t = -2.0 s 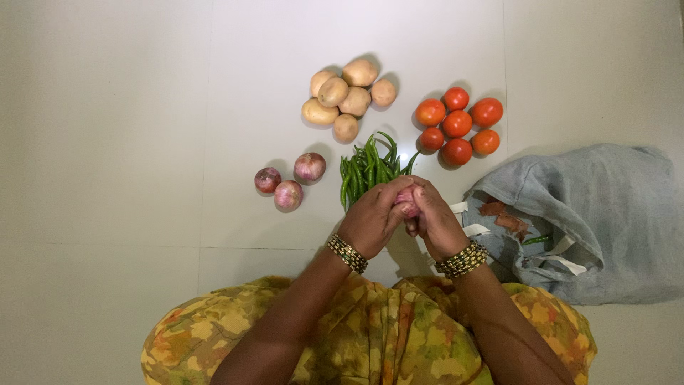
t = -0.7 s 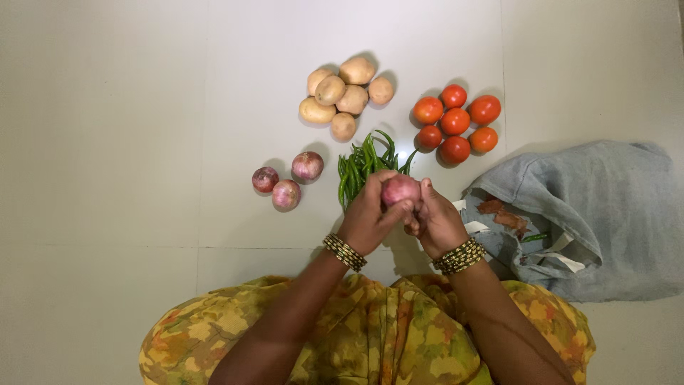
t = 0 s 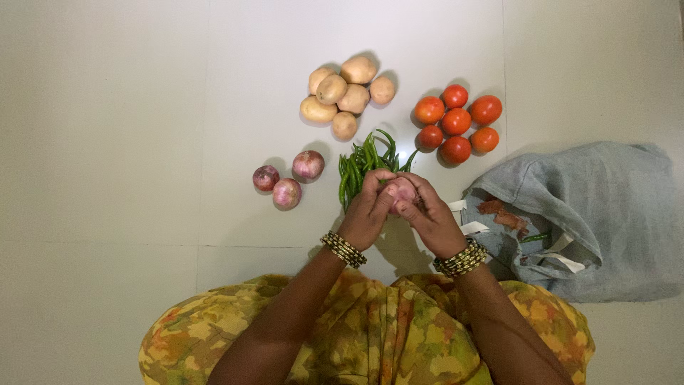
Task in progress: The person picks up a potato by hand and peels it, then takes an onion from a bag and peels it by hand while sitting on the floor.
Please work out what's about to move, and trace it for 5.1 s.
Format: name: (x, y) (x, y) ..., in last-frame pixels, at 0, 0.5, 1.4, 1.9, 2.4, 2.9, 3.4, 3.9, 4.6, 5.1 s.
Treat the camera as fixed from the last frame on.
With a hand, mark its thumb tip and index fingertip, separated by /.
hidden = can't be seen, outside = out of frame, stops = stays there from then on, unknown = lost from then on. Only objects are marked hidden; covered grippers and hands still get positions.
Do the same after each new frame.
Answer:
red onion: (400, 194) (398, 193) (400, 192) (395, 194) (403, 192) (403, 202) (402, 211) (404, 234) (394, 244) (402, 225)
left hand: (392, 186)/(391, 176) (392, 191)/(393, 177) (393, 189)/(395, 177) (380, 176)/(385, 194) (411, 203)/(397, 170) (408, 206)/(399, 185) (401, 201)/(396, 199) (418, 255)/(399, 214) (390, 239)/(390, 228) (396, 222)/(396, 211)
right hand: (400, 203)/(400, 177) (403, 198)/(397, 180) (399, 204)/(396, 183) (384, 219)/(399, 178) (423, 179)/(404, 194) (427, 183)/(404, 178) (415, 206)/(405, 202) (425, 217)/(418, 233) (400, 250)/(399, 230) (407, 239)/(417, 210)

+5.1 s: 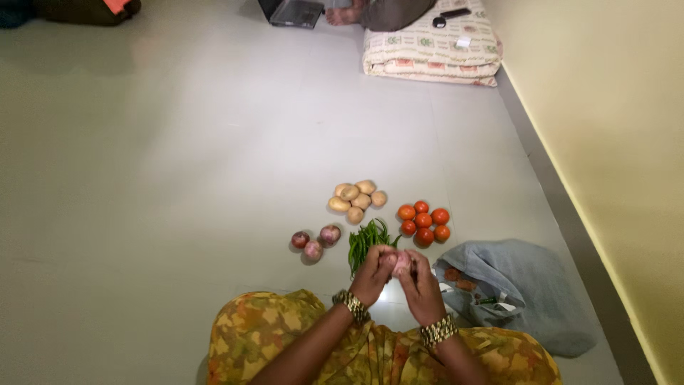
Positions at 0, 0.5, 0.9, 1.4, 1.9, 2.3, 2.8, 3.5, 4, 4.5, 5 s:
red onion: (397, 262) (400, 250) (400, 248) (396, 246) (400, 255) (395, 250) (390, 249) (399, 248) stops
left hand: (393, 258)/(391, 254) (398, 250)/(397, 234) (400, 250)/(396, 237) (393, 245)/(392, 240) (402, 265)/(403, 238) (400, 253)/(395, 234) (383, 241)/(390, 243) (401, 258)/(397, 237) (390, 245)/(390, 238) (401, 258)/(396, 237) (404, 258)/(396, 235)
right hand: (401, 268)/(408, 251) (404, 252)/(400, 242) (409, 246)/(401, 242) (394, 254)/(404, 232) (417, 244)/(397, 247) (408, 245)/(397, 242) (386, 260)/(396, 234) (412, 246)/(403, 239) (395, 254)/(395, 237) (410, 244)/(395, 247) (409, 244)/(393, 248)

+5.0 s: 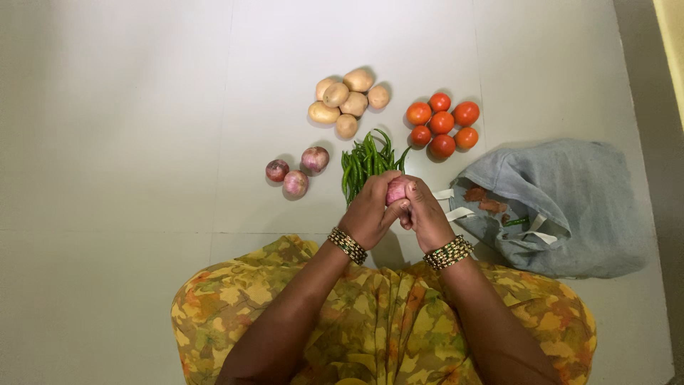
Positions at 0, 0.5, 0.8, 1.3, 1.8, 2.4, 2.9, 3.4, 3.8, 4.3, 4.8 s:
left hand: (407, 203)/(397, 173) (379, 176)/(382, 175) (386, 184)/(386, 179) (402, 197)/(394, 175) (383, 180)/(381, 182) (389, 182)/(386, 175) (409, 211)/(402, 169) (389, 182)/(390, 169) (389, 180)/(386, 168) (403, 198)/(395, 168) (396, 191)/(390, 168)
right hand: (414, 182)/(395, 184) (386, 205)/(388, 178) (390, 197)/(389, 178) (419, 180)/(398, 194) (385, 206)/(386, 184) (397, 190)/(389, 180) (431, 173)/(405, 185) (395, 192)/(395, 171) (392, 196)/(390, 176) (419, 174)/(400, 190) (407, 180)/(395, 175)

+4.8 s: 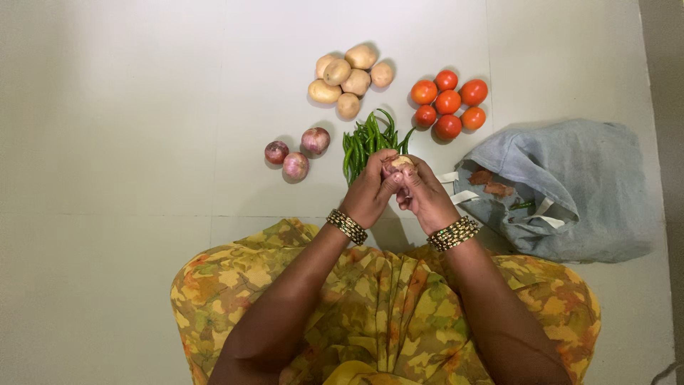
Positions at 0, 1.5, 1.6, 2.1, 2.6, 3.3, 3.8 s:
red onion: (399, 170) (396, 171) (392, 171) (392, 172) (395, 181) (295, 127) (295, 137)
left hand: (398, 177)/(391, 154) (393, 170)/(390, 154) (387, 163)/(390, 155) (396, 172)/(392, 155) (399, 196)/(398, 165) (308, 133)/(291, 114) (304, 137)/(291, 124)
right hand: (409, 166)/(397, 161) (404, 170)/(397, 158) (393, 183)/(396, 157) (408, 166)/(396, 162) (404, 170)/(391, 169) (395, 179)/(388, 177) (396, 183)/(392, 181)

